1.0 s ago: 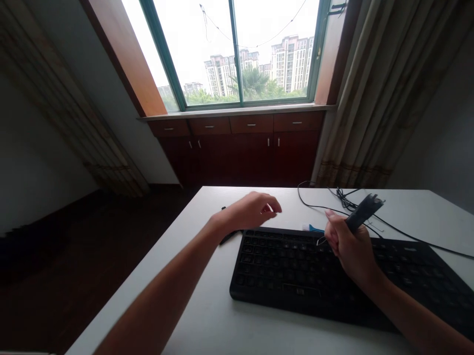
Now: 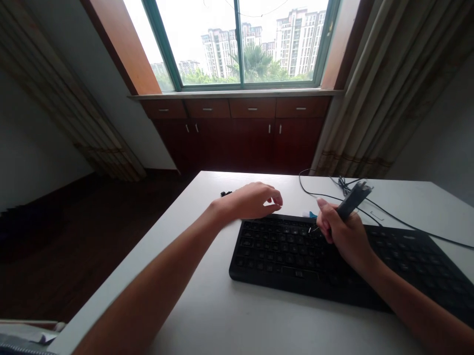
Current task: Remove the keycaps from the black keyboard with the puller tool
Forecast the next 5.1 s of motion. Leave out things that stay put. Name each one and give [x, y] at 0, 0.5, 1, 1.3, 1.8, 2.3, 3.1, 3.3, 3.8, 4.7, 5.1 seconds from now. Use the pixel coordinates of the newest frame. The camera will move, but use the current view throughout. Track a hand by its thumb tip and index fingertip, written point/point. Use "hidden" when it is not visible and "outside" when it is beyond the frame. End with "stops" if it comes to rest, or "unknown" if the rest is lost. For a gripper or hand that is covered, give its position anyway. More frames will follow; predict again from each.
dark grey keycap puller tool: [346, 207] [340, 205] [335, 208] [336, 215] [335, 226] [338, 226] [330, 233] [325, 237] [331, 230] stops
left hand: [278, 208]/[283, 208] [307, 233]/[313, 228] [308, 251]/[308, 233] [305, 298]/[307, 271] [302, 300]/[315, 273] [301, 297]/[316, 274] [301, 297]/[316, 273] [304, 299]/[318, 275] [304, 298]/[315, 275] [304, 298]/[318, 280] [306, 300]/[318, 276]
right hand: [318, 200]/[328, 231] [314, 203]/[325, 228] [308, 210]/[324, 238] [310, 216]/[331, 251] [311, 226]/[330, 256] [312, 227]/[330, 252] [307, 236]/[325, 258] [300, 242]/[318, 263] [304, 231]/[323, 255] [305, 232]/[322, 269] [303, 235]/[320, 275]

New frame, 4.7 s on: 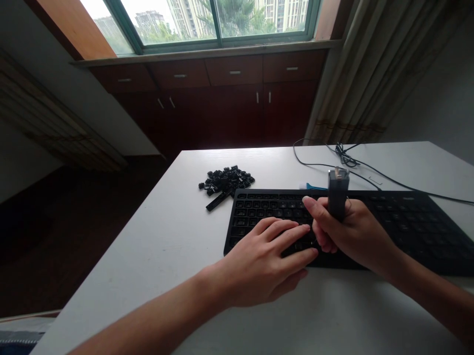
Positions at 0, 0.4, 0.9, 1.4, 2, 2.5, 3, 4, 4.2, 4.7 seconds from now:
dark grey keycap puller tool: [336, 202] [336, 201] [345, 188] [345, 196] [346, 201] [345, 205] [337, 207] [343, 190] [345, 215] [345, 210]
left hand: [305, 271]/[318, 252] [306, 273]/[318, 247] [305, 271]/[308, 252] [305, 272]/[313, 252] [304, 271]/[314, 252] [304, 269]/[313, 251] [304, 269]/[313, 251] [311, 268]/[310, 234] [328, 258]/[333, 227] [329, 244]/[333, 202]
right hand: [305, 205]/[323, 241] [302, 209]/[322, 248] [312, 193]/[341, 231] [310, 204]/[339, 234] [309, 207]/[336, 237] [308, 215]/[338, 238] [302, 217]/[324, 237] [306, 197]/[324, 232] [305, 210]/[322, 240] [305, 207]/[316, 231]

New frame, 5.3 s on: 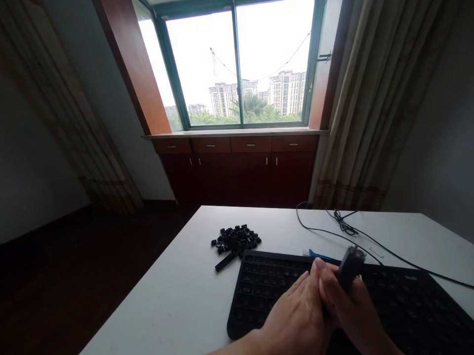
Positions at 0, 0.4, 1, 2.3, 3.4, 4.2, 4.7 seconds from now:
dark grey keycap puller tool: [346, 275] [343, 267] [340, 274] [350, 272] [359, 267] [355, 272] [355, 272]
small black keycap: hidden hidden hidden hidden [288, 263] [238, 243] [217, 235]
left hand: [339, 324]/[335, 269] [338, 331]/[334, 271] [339, 336]/[333, 272] [331, 319]/[339, 276] [293, 268]/[295, 258] [221, 226]/[218, 228] [215, 220]/[216, 224]
right hand: [318, 262]/[328, 295] [315, 260]/[333, 297] [312, 270]/[327, 304] [322, 262]/[334, 303] [324, 258]/[340, 291] [324, 263]/[342, 296] [322, 263]/[341, 297]

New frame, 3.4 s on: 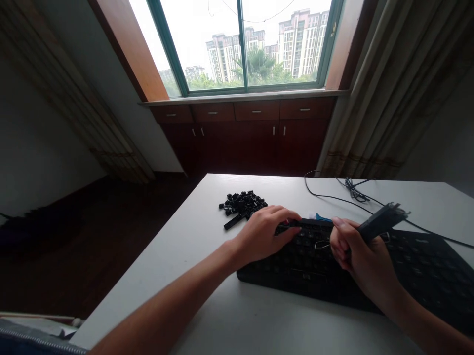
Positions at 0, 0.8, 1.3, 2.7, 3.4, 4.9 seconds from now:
dark grey keycap puller tool: [370, 228] [365, 232] [365, 233] [356, 221] [328, 199] [333, 216]
small black keycap: [294, 224] [243, 207] [222, 200] stops
left hand: [299, 229]/[301, 220] [225, 191]/[223, 193] [219, 185]/[221, 190] [288, 270]/[290, 225] [291, 278]/[291, 226] [308, 243]/[316, 228]
right hand: [333, 219]/[346, 249] [331, 224]/[347, 253] [330, 224]/[346, 254] [325, 219]/[342, 246] [305, 203]/[327, 226] [309, 204]/[315, 231]

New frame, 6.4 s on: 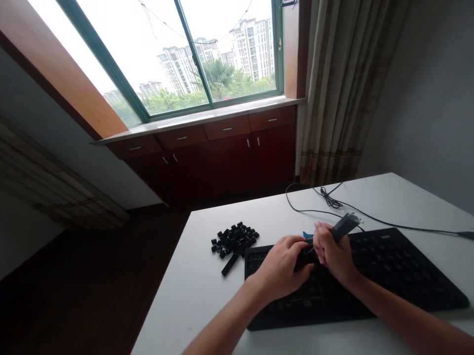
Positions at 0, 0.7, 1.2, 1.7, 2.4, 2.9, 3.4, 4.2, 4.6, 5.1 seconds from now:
dark grey keycap puller tool: [338, 231] [332, 235] [329, 237] [321, 236] [322, 238] [319, 233] [318, 240] [313, 245] [315, 249] [315, 245]
small black keycap: [306, 250] [265, 223] [257, 227] stops
left hand: [311, 267]/[312, 245] [265, 228]/[267, 225] [258, 225]/[256, 225] [268, 224]/[265, 223] [306, 283]/[299, 257] [305, 282]/[299, 257] [308, 288]/[300, 257] [309, 294]/[309, 273] stops
right hand: [317, 222]/[322, 249] [309, 228]/[319, 254] [307, 230]/[318, 256] [299, 236]/[314, 260] [301, 235]/[316, 259] [299, 235]/[317, 255] [298, 246]/[318, 263] [295, 253]/[314, 267] stops

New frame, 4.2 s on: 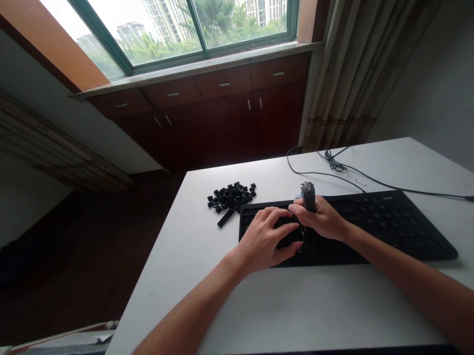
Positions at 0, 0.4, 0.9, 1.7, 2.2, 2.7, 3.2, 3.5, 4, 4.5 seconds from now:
dark grey keycap puller tool: [310, 201] [311, 204] [311, 200] [309, 199] [312, 198] [314, 192] [314, 197] stops
left hand: [299, 243]/[301, 226] [300, 244]/[302, 226] [300, 244]/[303, 226] [300, 244]/[303, 226] [302, 243]/[302, 225] [311, 244]/[310, 220] [310, 244]/[310, 228] [310, 244]/[307, 228] [307, 242]/[304, 223] [304, 237]/[305, 227]

